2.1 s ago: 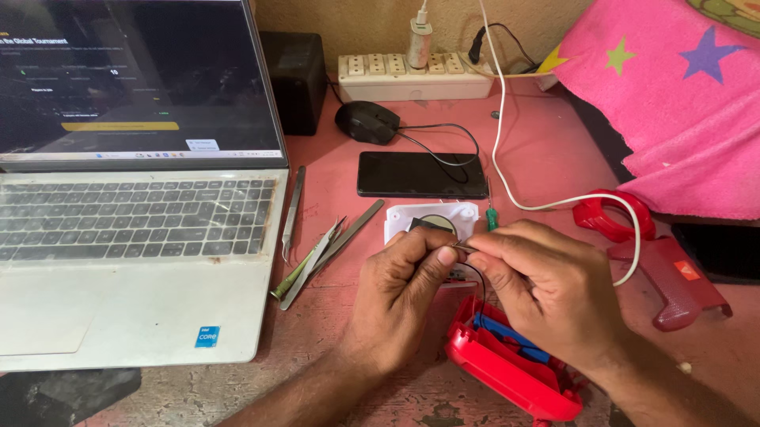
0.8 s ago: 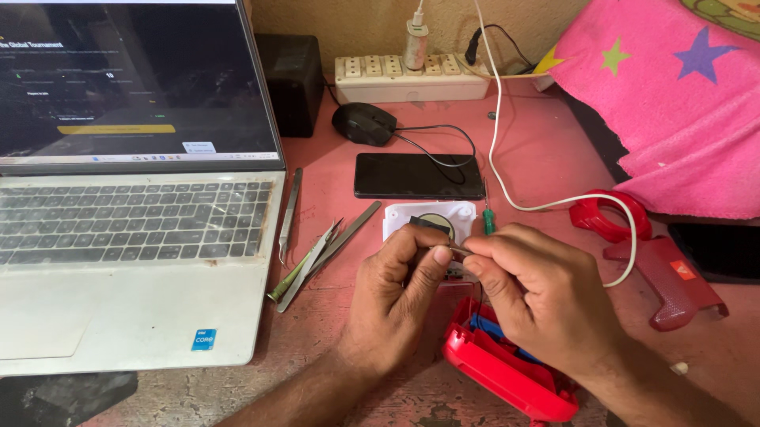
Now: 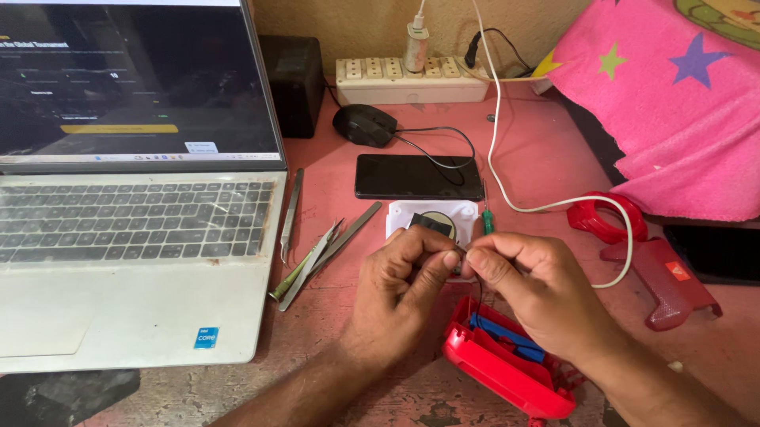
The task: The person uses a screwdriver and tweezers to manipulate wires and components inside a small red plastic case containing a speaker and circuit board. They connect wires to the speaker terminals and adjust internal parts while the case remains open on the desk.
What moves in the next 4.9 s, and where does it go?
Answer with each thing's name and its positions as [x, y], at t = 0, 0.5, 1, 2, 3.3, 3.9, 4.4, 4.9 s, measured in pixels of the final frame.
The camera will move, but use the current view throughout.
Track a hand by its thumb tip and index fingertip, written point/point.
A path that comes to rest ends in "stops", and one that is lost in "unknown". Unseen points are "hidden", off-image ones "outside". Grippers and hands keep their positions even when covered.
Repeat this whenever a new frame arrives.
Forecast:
straight steel tweezers: [469, 251] [470, 250] [472, 250] [524, 245] [518, 265] [497, 254] [506, 260] [496, 262]
thin black wire: [479, 281] [472, 279] [474, 275] [472, 273] [477, 280] [478, 302] [478, 296] [476, 284]
right hand: [473, 258]/[464, 274] [465, 255]/[456, 274] [466, 257]/[475, 240] [487, 261]/[482, 239] [477, 259]/[478, 241] stops

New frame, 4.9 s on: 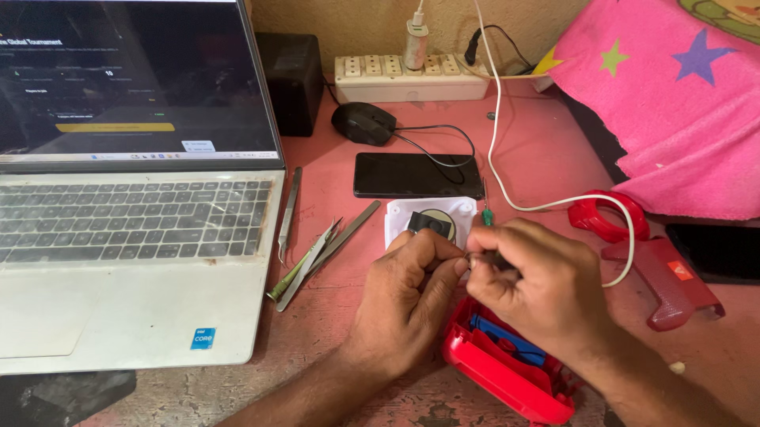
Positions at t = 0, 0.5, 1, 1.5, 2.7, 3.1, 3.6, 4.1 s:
red mesh speaker cover: [669, 280] [669, 280] [669, 280] [669, 280] [488, 246] [485, 244] [487, 244] [495, 238]
straight steel tweezers: [501, 262] [518, 238] [520, 237] [534, 305] stops
thin black wire: [478, 284] [475, 273] [476, 272] [472, 270] [473, 281] [475, 284] [479, 289] [482, 293]
left hand: [458, 265]/[453, 269] [455, 257]/[457, 250] [449, 253]/[454, 255] [441, 248]/[448, 248] [463, 267]/[467, 267] [464, 267]/[466, 262] stops
right hand: [475, 257]/[477, 241] [493, 249]/[474, 225] [503, 251]/[517, 230] [618, 229]/[662, 232] [482, 256]/[482, 177] [484, 252]/[485, 178] [478, 253]/[483, 186] [493, 245]/[500, 171]

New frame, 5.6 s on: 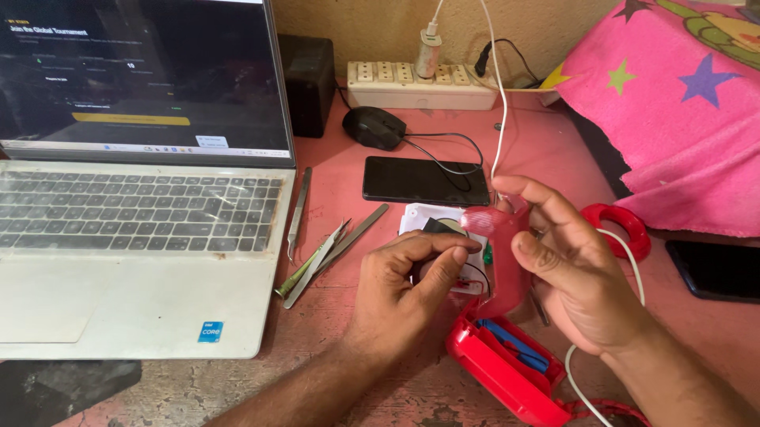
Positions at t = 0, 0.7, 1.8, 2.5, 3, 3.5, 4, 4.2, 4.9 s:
red plastic case with blue battery: [506, 365] [506, 365] [506, 365] [506, 365] [506, 365] [506, 365] [512, 342] stops
red mesh speaker cover: [503, 251] [487, 247] [596, 215] [561, 237] [565, 226] stops
thin black wire: [482, 273] [450, 247] [493, 265] [491, 264] [478, 259] [459, 270] [468, 244] [473, 246] [475, 247]
left hand: [460, 257]/[474, 250] [464, 256]/[465, 251] [458, 261]/[469, 254] [452, 252]/[462, 248] [462, 264]/[461, 260] [469, 277]/[465, 266] [464, 274]/[462, 259] [463, 267]/[458, 255] [478, 279]/[481, 264]
right hand: [519, 241]/[502, 185] [490, 255]/[497, 200] [606, 194]/[584, 150] [535, 228]/[549, 195] [495, 258]/[496, 238] [490, 261]/[494, 256] [490, 267]/[486, 265] [492, 261]/[498, 249] [500, 265]/[486, 277]

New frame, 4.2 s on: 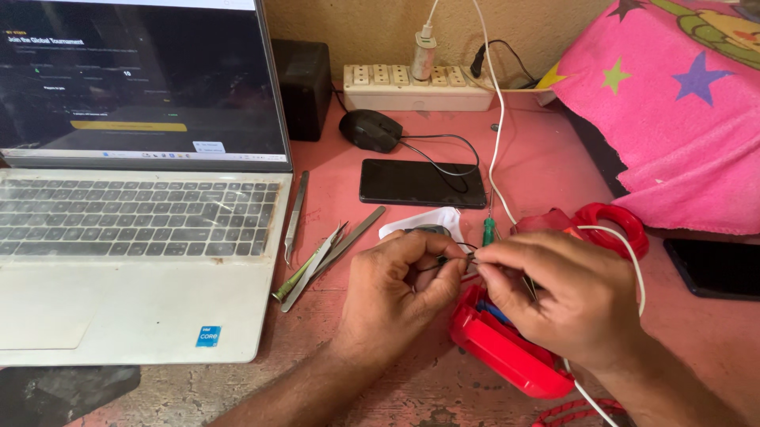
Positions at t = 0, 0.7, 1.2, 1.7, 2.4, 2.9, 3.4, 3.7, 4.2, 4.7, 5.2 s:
thin black wire: [467, 247] [469, 248] [471, 249] [469, 249] [465, 248] [467, 249] [468, 250] [465, 250] [479, 257] [461, 251] [474, 254]
left hand: [458, 268]/[453, 256] [472, 280]/[475, 265] [462, 267]/[456, 253] [465, 270]/[464, 255] [459, 260]/[453, 257] [465, 277]/[464, 264] [459, 265]/[456, 254] [457, 270]/[456, 255] [454, 262]/[451, 250] [456, 263]/[453, 258] [465, 274]/[464, 262]
right hand: [486, 262]/[491, 249] [496, 265]/[483, 277] [484, 256]/[486, 250] [479, 265]/[482, 271] [485, 256]/[480, 247] [488, 259]/[480, 267] [487, 271]/[484, 256] [481, 261]/[481, 253] [494, 255]/[495, 239] [480, 254]/[473, 247] [492, 270]/[484, 278]

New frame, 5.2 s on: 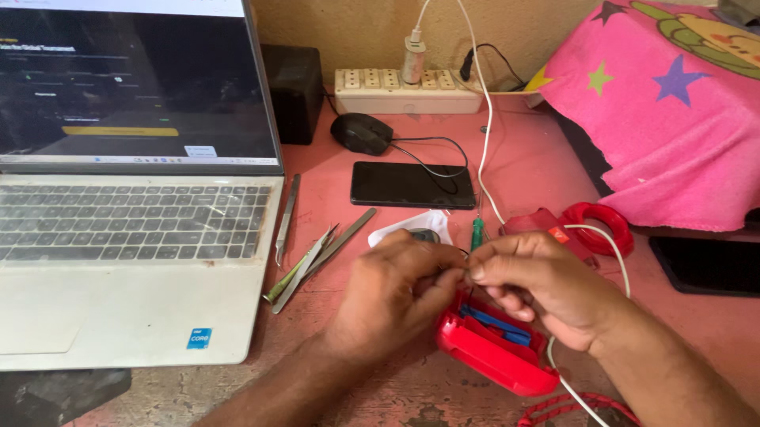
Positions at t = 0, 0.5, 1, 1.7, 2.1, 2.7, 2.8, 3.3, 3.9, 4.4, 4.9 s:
thin black wire: [465, 254] [456, 253] [468, 283] [453, 261] [455, 262] [458, 263] [458, 263] [458, 258] [459, 253] [458, 255] [465, 262]
left hand: [457, 274]/[456, 261] [446, 264]/[445, 253] [448, 268]/[451, 255] [449, 265]/[445, 256] [454, 271]/[456, 257] [448, 257]/[445, 245] [450, 259]/[445, 251] [453, 258]/[452, 254] [444, 252]/[444, 253] [449, 257]/[449, 252] [452, 261]/[449, 259]
right hand: [484, 269]/[476, 278] [473, 262]/[470, 255] [486, 258]/[480, 266] [465, 250]/[465, 245] [475, 261]/[478, 272] [474, 254]/[471, 243] [472, 249]/[469, 239] [473, 245]/[480, 252] [466, 255]/[464, 235] [467, 248]/[469, 237] [482, 248]/[481, 238]

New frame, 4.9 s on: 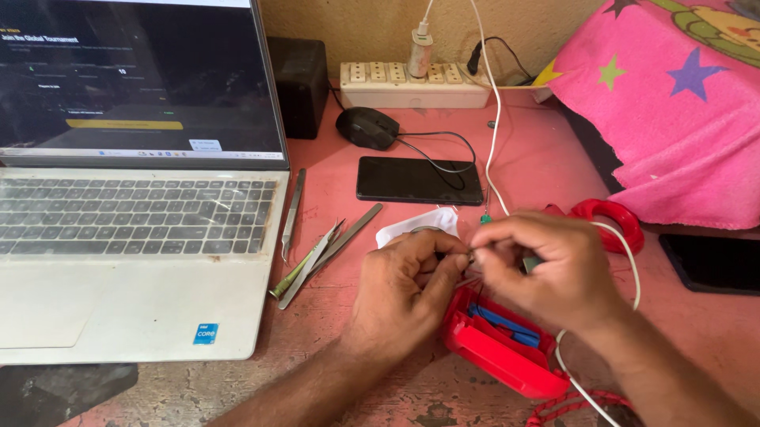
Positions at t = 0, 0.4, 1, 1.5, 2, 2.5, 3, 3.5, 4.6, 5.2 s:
white speaker housing with circuit board: [423, 224] [423, 224] [437, 254] [430, 248] [430, 248] [430, 248] [430, 248] [430, 248] [423, 241] [443, 262]
straight steel tweezers: hidden [524, 277] [498, 247] [494, 256] [487, 249] [499, 255] [504, 258] [502, 258] [576, 213] [506, 228]
thin black wire: [473, 259] [477, 257] [474, 260] [475, 280] [473, 276] [477, 284] [478, 286] [478, 284] [477, 264] [475, 262]
left hand: [460, 258]/[457, 256] [445, 248]/[446, 246] [432, 238]/[439, 234] [445, 250]/[448, 245] [446, 245]/[456, 238] [444, 249]/[451, 240] [445, 248]/[451, 237] [443, 248]/[450, 241] [444, 255]/[464, 246] [438, 249]/[442, 242]
right hand: [490, 245]/[489, 234] [500, 242]/[522, 240] [491, 246]/[480, 227] [469, 252]/[466, 230] [474, 249]/[458, 248] [468, 254]/[459, 246] [470, 254]/[464, 235] [470, 254]/[466, 234] [550, 202]/[543, 186] [500, 238]/[509, 200]

